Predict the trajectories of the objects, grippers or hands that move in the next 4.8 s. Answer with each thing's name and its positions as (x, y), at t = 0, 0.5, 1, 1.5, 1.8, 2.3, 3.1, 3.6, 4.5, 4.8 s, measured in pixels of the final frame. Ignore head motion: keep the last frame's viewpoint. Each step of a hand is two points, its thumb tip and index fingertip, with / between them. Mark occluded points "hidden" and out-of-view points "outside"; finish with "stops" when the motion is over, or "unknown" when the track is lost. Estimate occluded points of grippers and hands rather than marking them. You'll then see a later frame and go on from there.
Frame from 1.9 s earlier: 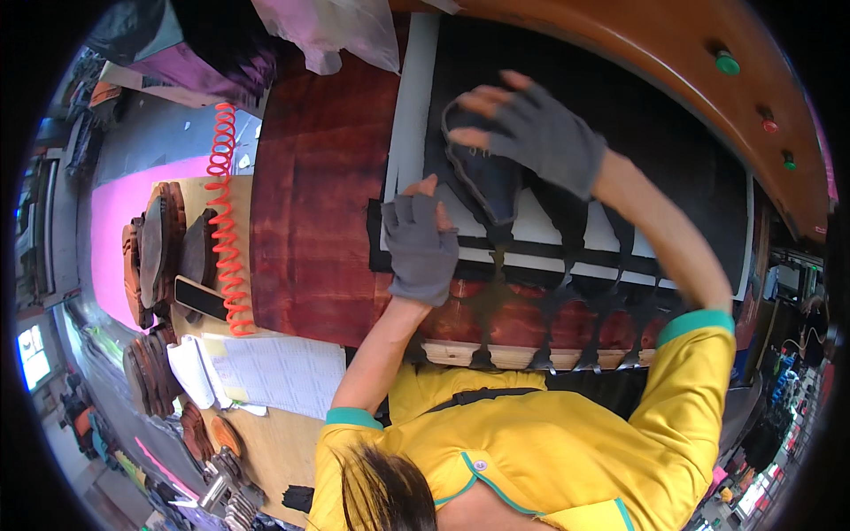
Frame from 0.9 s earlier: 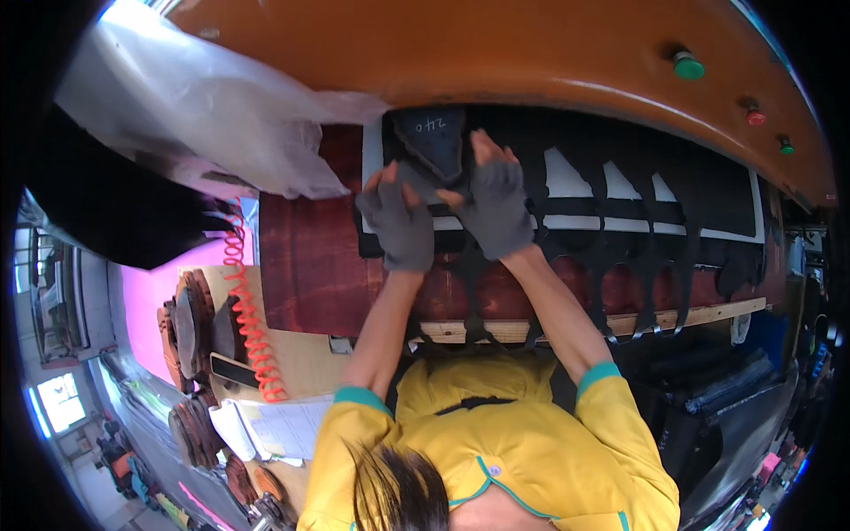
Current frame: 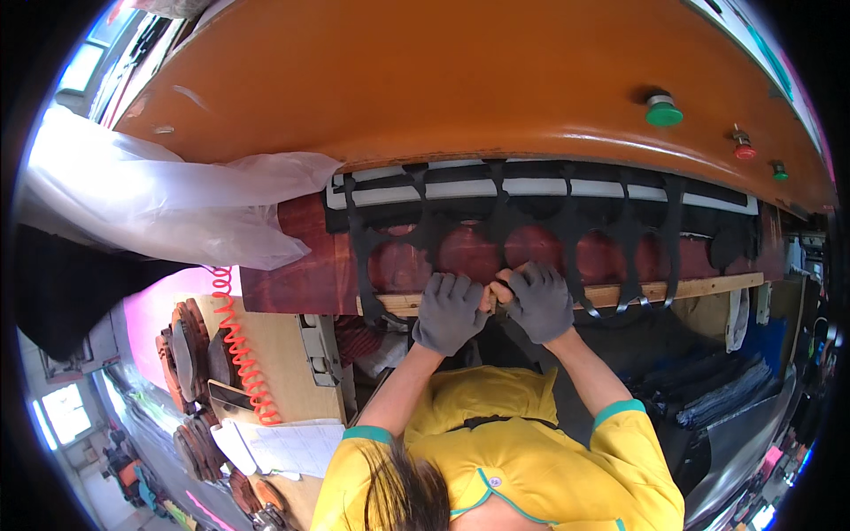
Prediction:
blue sole-shaped cutting die marked 240: (406, 163) (398, 164) (383, 236) (475, 259) (477, 255) (464, 169) (460, 165) (457, 163) (543, 257) (535, 256)
red sliding press table with wooden edge: (481, 256) (480, 298) (453, 409) (453, 409) (453, 409) (505, 342) (524, 255) (518, 307) (510, 401) (510, 401)
large black rubber sheet with cutouts: (502, 186) (492, 183) (483, 271) (483, 271) (483, 271) (530, 183) (525, 174) (531, 173) (507, 271) (507, 271)
left hand: (483, 295)/(473, 293) (484, 319)/(470, 320) (419, 295)/(373, 280) (419, 322)/(403, 309) (429, 323)/(431, 303) (419, 248)/(417, 230) (494, 292)/(477, 282) (492, 323)/(471, 315) (480, 334)/(460, 310) (481, 330)/(461, 305)
right hand: (495, 291)/(507, 274) (502, 317)/(516, 309) (388, 276)/(389, 202) (469, 301)/(492, 213) (473, 310)/(510, 271) (507, 192)/(625, 148) (515, 294)/(528, 294) (513, 335)/(527, 330) (531, 299)/(559, 211) (525, 302)/(564, 268)

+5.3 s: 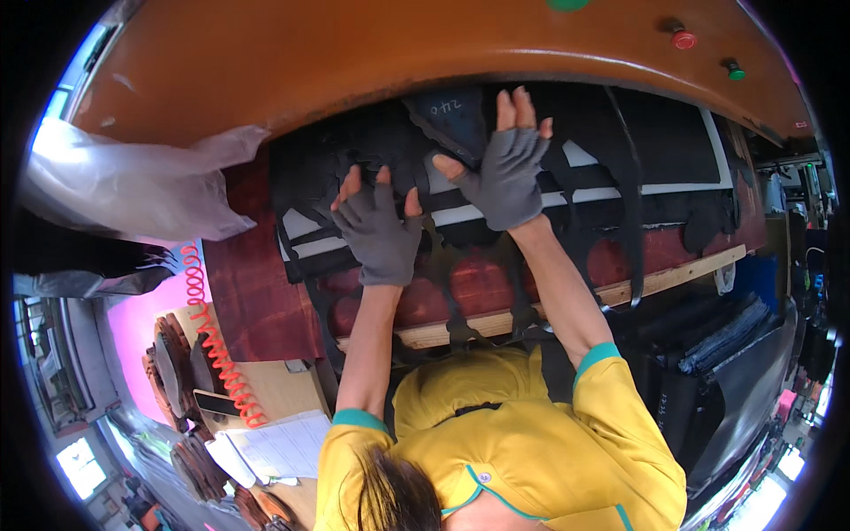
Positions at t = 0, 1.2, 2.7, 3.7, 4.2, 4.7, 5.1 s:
blue sole-shaped cutting die marked 240: (449, 117) (451, 98) (534, 172) hidden hidden (504, 112) (504, 153)
red sliding press table with wooden edge: (481, 283) (472, 215) (494, 329) (523, 187) (509, 194) (531, 243) (554, 323)
large black rubber sheet with cutouts: (438, 146) (460, 120) (463, 191) (507, 135) (455, 135) (465, 134) (490, 179)
left hand: (408, 198)/(381, 174) (481, 260)/(463, 259) (486, 247)/(456, 222) (542, 123)/(503, 60) (479, 235)/(468, 237) (508, 265)/(491, 264) (543, 231)/(488, 173)
right hand: (447, 154)/(511, 96) (495, 238)/(510, 222) (529, 221)/(564, 188) (500, 227)/(518, 230) (500, 223)/(514, 225) (530, 270)/(541, 255) (505, 199)/(509, 120)

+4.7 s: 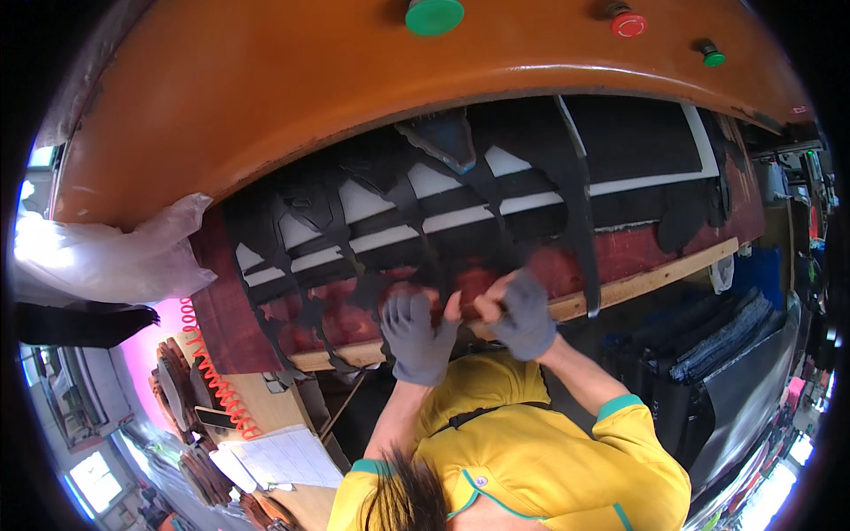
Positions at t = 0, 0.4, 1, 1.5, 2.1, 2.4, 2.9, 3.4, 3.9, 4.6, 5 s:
blue sole-shaped cutting die marked 240: (441, 135) (440, 182) (538, 191) (521, 125) hidden hidden hidden (537, 162) (562, 218) (489, 161) (493, 185)
red sliding press table with wooden edge: (465, 281) (487, 365) (487, 365) (498, 313) (465, 223) (454, 225) (412, 241) (438, 340) (473, 369) stops
large black rubber sheet with cutouts: (398, 166) (423, 214) (423, 214) (438, 164) (434, 145) (403, 155) (382, 138) (386, 205) (416, 244) (388, 329) (380, 284)
left hand: (454, 296)/(433, 298) (492, 258)/(421, 208) (491, 271)/(438, 240) (465, 206)/(419, 175) (478, 162)/(414, 102) (450, 281)/(419, 250) (457, 286)/(436, 274) (535, 287)/(498, 238) (529, 344)/(517, 295) (475, 414)/(445, 392) (361, 402)/(335, 392)
right hand: (475, 302)/(486, 286) (446, 230)/(443, 145) (545, 231)/(555, 145) (521, 164)/(569, 118) (476, 252)/(495, 248) (482, 252)/(498, 249) (487, 251)/(506, 256) (540, 224)/(582, 153) (584, 266)/(544, 174) (487, 186)/(479, 111) (419, 298)/(406, 305)

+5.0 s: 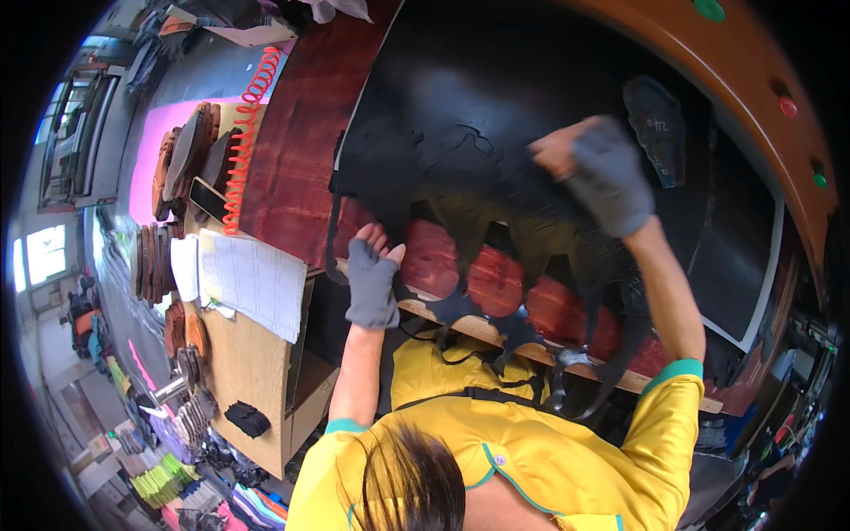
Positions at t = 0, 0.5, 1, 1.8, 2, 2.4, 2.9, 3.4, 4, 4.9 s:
large black rubber sheet with cutouts: (511, 139) (497, 151) (523, 155) (533, 164) (542, 172) (563, 150) (552, 137) (557, 136) (545, 124) (545, 124)
stack of black cut sole pieces: hidden (435, 75) (461, 160) (500, 129) (602, 125) (529, 183) (658, 149) (606, 189) (630, 287) (667, 263)
left hand: (394, 246)/(369, 224) (400, 248)/(374, 225) (464, 249)/(454, 224) (522, 270)/(506, 238) (523, 267)/(510, 238) (525, 266)/(517, 235) (568, 304)/(563, 272) (567, 306)/(561, 273) (623, 320)/(623, 295) (682, 319)/(665, 257)
right hand: (560, 159)/(550, 155) (482, 35)/(471, 46) (468, 233)/(463, 211) (543, 142)/(538, 127) (631, 97)/(619, 94) (546, 248)/(542, 233) (649, 218)/(655, 203) (654, 194)/(655, 180) (646, 312)/(652, 298) (699, 272)/(689, 252)

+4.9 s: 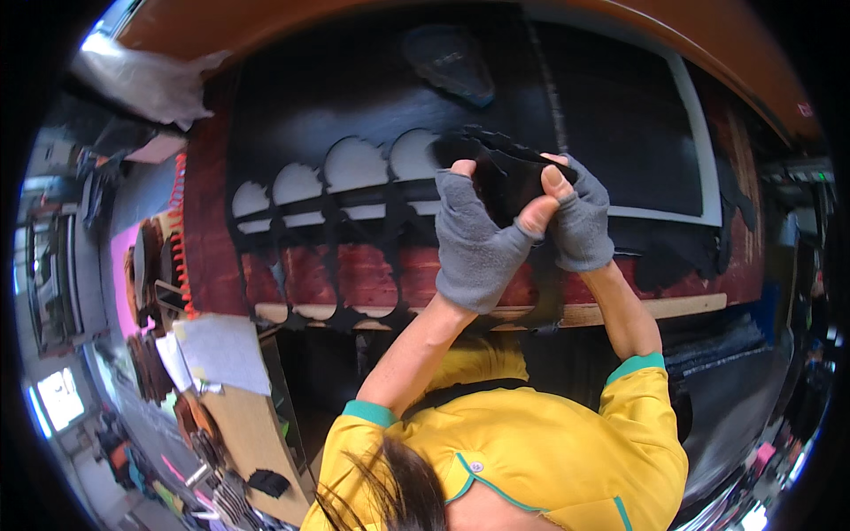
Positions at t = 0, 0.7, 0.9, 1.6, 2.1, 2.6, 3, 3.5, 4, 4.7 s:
blue sole-shaped cutting die marked 240: (449, 61) (449, 61) (449, 61) (449, 61) (449, 61) (466, 59) (310, 134) (268, 155) (281, 140) (278, 71)
red sliding press table with wooden edge: (425, 276) (425, 276) (425, 276) (425, 276) (425, 276) (425, 276) (425, 276) (425, 276) (425, 276) (380, 179)
large black rubber sheet with cutouts: (392, 119) (392, 119) (392, 119) (392, 119) (392, 119) (392, 119) (395, 135) (364, 131) (329, 113) (320, 51)
stack of black cut sole pieces: (502, 173) (401, 176) (342, 175) (287, 168) (211, 216) (221, 234) (221, 234) (221, 234) (221, 234) (205, 155)
left hand: (549, 218)/(483, 167) (389, 199)/(373, 177) (370, 207)/(299, 165) (272, 184)/(243, 167) (204, 235)/(209, 234) (256, 210)/(244, 193) (271, 209)/(266, 187) (272, 214)/(254, 188) (274, 194)/(257, 172) (307, 164)/(294, 149)
right hand: (552, 161)/(537, 150) (403, 166)/(402, 158) (320, 169)/(328, 153) (293, 118)/(317, 104) (357, 60)/(397, 20) (455, 80)/(479, 23) (341, 133)/(279, 130) (290, 192)/(276, 132) (282, 182)/(284, 140) (340, 67)/(382, 12)

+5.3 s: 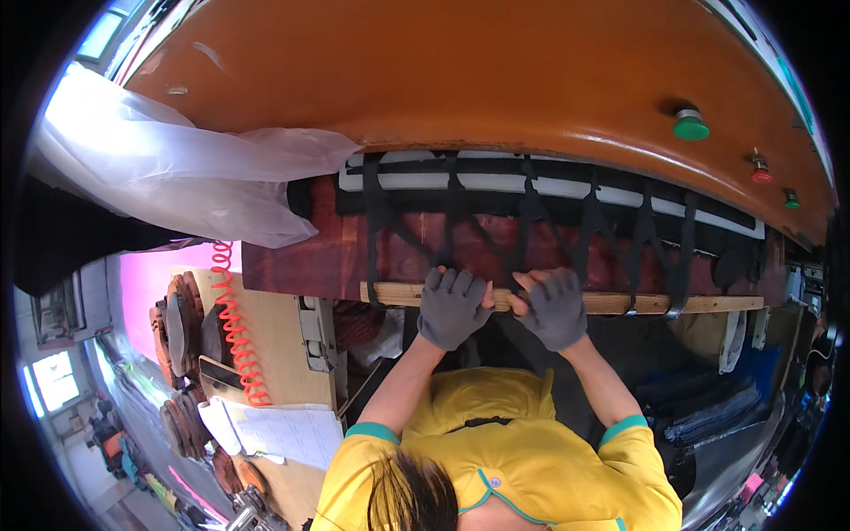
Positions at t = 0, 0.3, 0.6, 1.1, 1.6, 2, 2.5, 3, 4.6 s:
blue sole-shaped cutting die marked 240: (408, 147) (407, 145) (407, 142) (386, 218) (479, 247) (485, 230) (477, 145) hidden (550, 233)
red sliding press table with wooden edge: (498, 248) (500, 249) (494, 280) (455, 394) (455, 394) (455, 394) (531, 301) (537, 230) (506, 391)
large black rubber sheet with cutouts: (529, 179) (529, 173) (526, 167) (513, 251) (513, 251) (513, 251) (556, 163) (551, 180) (534, 262)
stack of black cut sole pieces: (300, 199) (302, 190) (286, 247) (275, 332) (275, 332) (275, 332) (292, 246) (308, 189) (296, 325)
left hand: (487, 285)/(476, 286) (488, 281)/(477, 283) (491, 311)/(476, 315) (415, 266)/(360, 243) (429, 295)/(372, 276) (425, 278)/(378, 262) (427, 229)/(391, 208) (494, 273)/(481, 270) (490, 304)/(431, 266)
right hand: (519, 291)/(528, 268) (510, 282)/(521, 273) (509, 308)/(521, 304) (390, 265)/(391, 187) (477, 296)/(493, 208) (484, 291)/(519, 240) (569, 133)/(699, 126) (525, 288)/(536, 267) (544, 302)/(569, 203)

